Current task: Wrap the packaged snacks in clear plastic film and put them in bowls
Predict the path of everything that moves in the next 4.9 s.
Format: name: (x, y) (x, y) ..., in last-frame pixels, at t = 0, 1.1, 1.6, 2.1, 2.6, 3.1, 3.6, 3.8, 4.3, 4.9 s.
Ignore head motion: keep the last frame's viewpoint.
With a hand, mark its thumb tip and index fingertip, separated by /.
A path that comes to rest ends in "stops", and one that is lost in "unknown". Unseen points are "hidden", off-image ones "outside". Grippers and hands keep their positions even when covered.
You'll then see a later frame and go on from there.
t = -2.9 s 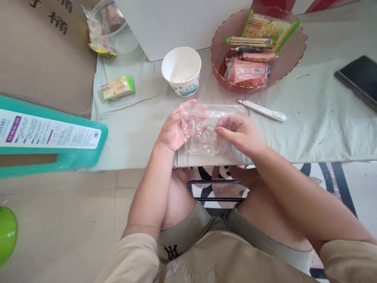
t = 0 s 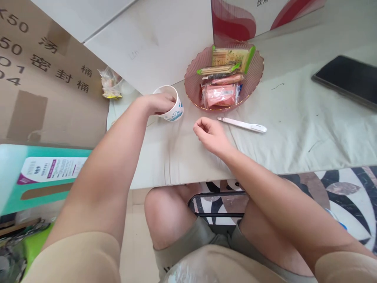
green-edged cracker packet: hidden (116, 122) (180, 135) (177, 126) (175, 128) (182, 132) (200, 144) (200, 144) (201, 146) (203, 143)
clear plastic film sheet: hidden (115, 122) (180, 136) (176, 126) (174, 129) (182, 133) (201, 144) (201, 144) (199, 146) (205, 142)
white utility knife: (243, 125) (243, 125) (228, 123) (208, 127) (188, 137) (215, 127) (224, 124) (215, 126) stops
left hand: (180, 106)/(175, 102) (120, 126)/(120, 122) (182, 138)/(190, 133) (170, 126)/(182, 119) (167, 127)/(182, 124) (178, 140)/(178, 126) (204, 153)/(198, 137) (202, 151)/(201, 140) (204, 150)/(199, 140) (195, 147)/(194, 147)
right hand: (194, 127)/(197, 132) (187, 136)/(190, 139) (222, 127)/(223, 126) (209, 133)/(210, 135) (193, 142)/(199, 152) (220, 132)/(218, 130) (231, 127)/(228, 123) (221, 132)/(214, 126) (209, 144)/(201, 138) (227, 134)/(215, 123)

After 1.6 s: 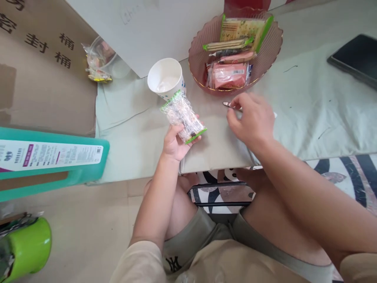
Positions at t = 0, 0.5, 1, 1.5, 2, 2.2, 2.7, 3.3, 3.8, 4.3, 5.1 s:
green-edged cracker packet: (184, 117) (179, 107) (177, 108) (186, 114) (204, 129) (204, 130) (205, 131) (207, 128) (203, 126) (203, 130) (201, 130)
clear plastic film sheet: (184, 117) (179, 106) (176, 108) (186, 114) (205, 129) (205, 129) (204, 131) (210, 127) (200, 126) (202, 129) (200, 117)
white utility knife: (236, 107) (216, 108) (193, 118) (223, 109) (234, 105) (227, 105) stops
left hand: (185, 120)/(193, 117) (172, 106)/(185, 101) (169, 107)/(184, 107) (182, 122)/(180, 109) (207, 140)/(201, 122) (206, 137)/(204, 125) (208, 136)/(203, 125) (198, 134)/(197, 133) (162, 122)/(159, 130) (181, 133)/(178, 124) (164, 118)/(169, 123)
right hand: (229, 111)/(229, 110) (216, 116)/(216, 119) (198, 126)/(203, 138) (226, 117)/(222, 115) (237, 112)/(234, 108) (227, 116)/(219, 111) (214, 130)/(205, 123) (234, 118)/(221, 106) (233, 113)/(230, 114) (228, 125)/(223, 119) (226, 92)/(226, 95)

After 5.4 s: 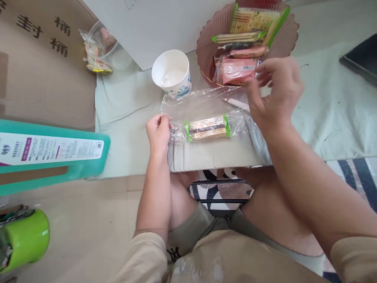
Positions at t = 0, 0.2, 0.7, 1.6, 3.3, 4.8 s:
green-edged cracker packet: (207, 128) (207, 128) (207, 128) (207, 130) (224, 123) (240, 59)
clear plastic film sheet: (207, 112) (210, 110) (208, 120) (214, 137) hidden (206, 133)
left hand: (166, 117)/(170, 121) (164, 120)/(163, 120) (179, 138)/(182, 133) (198, 122)/(201, 121) unknown
right hand: (249, 83)/(248, 82) (228, 120)/(223, 122) (238, 128)/(230, 124) (215, 139)/(207, 122) (239, 132)/(231, 110) (219, 140)/(210, 127)

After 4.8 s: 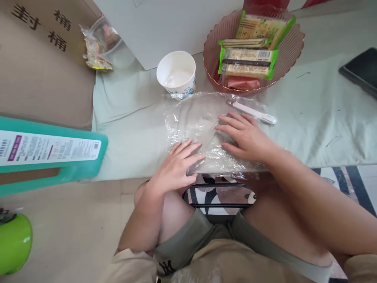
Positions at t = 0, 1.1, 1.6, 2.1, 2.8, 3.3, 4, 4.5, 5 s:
clear plastic film sheet: (209, 135) (212, 130) (202, 137) (209, 136) (207, 140) (212, 131) (213, 126) (209, 127) (215, 127)
left hand: (192, 172)/(204, 158) (162, 124)/(163, 135) (147, 120)/(154, 131) (165, 130)/(166, 141) (181, 130)/(179, 135) (168, 127)/(165, 135) (165, 114)/(166, 127) (157, 124)/(166, 131) (173, 126)/(172, 139)
right hand: (222, 143)/(214, 130) (254, 124)/(253, 131) (237, 148)/(244, 150) (247, 139)/(257, 151) (249, 163)/(258, 170) (251, 128)/(260, 140) (252, 105)/(254, 122) (244, 118)/(240, 129) (259, 118)/(256, 138)

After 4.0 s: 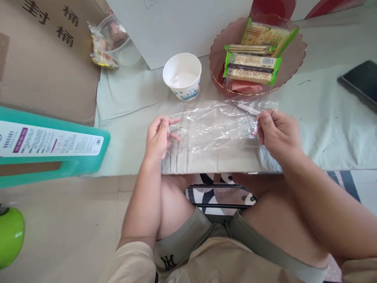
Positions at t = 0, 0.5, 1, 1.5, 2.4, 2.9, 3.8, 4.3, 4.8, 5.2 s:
clear plastic film sheet: (217, 127) (212, 128) (218, 128) (209, 139) (205, 138) (201, 148) (205, 149) (201, 168) (208, 180) (210, 170)
left hand: (171, 113)/(170, 126) (163, 123)/(170, 130) (178, 125)/(176, 138) (168, 129)/(167, 136) (157, 129)/(162, 139) (159, 143)/(160, 152) (171, 143)/(157, 121) (179, 160)/(169, 128) (187, 149)/(186, 118) (197, 139)/(198, 110)
right hand: (255, 109)/(256, 125) (246, 120)/(242, 131) (261, 121)/(257, 141) (252, 136)/(256, 145) (250, 133)/(249, 137) (242, 146)/(244, 141) (250, 146)/(247, 132) (196, 162)/(189, 150) (199, 171)/(200, 160) (210, 168)/(219, 156)

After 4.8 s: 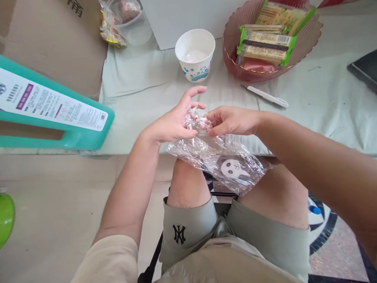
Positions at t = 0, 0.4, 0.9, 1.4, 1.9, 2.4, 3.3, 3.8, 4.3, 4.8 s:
clear plastic film sheet: (215, 153) (217, 145) (223, 112) (233, 112) (240, 117) (236, 116) (234, 127) (238, 121) (234, 115) (232, 120)
left hand: (196, 122)/(196, 90) (206, 113)/(208, 84) (216, 116)/(213, 111) (224, 124)/(224, 115) (218, 118)/(221, 116) (215, 104)/(218, 118) (214, 118)/(214, 111) (226, 125)/(221, 114) (220, 115)/(220, 112) (220, 115)/(219, 114)
right hand: (206, 142)/(207, 133) (218, 141)/(228, 129) (235, 110)/(238, 99) (240, 112)/(238, 111) (250, 113)/(244, 115) (246, 122)/(246, 106) (256, 107)/(264, 88) (249, 113)/(271, 84) (242, 117)/(247, 117) (245, 114)/(242, 108)

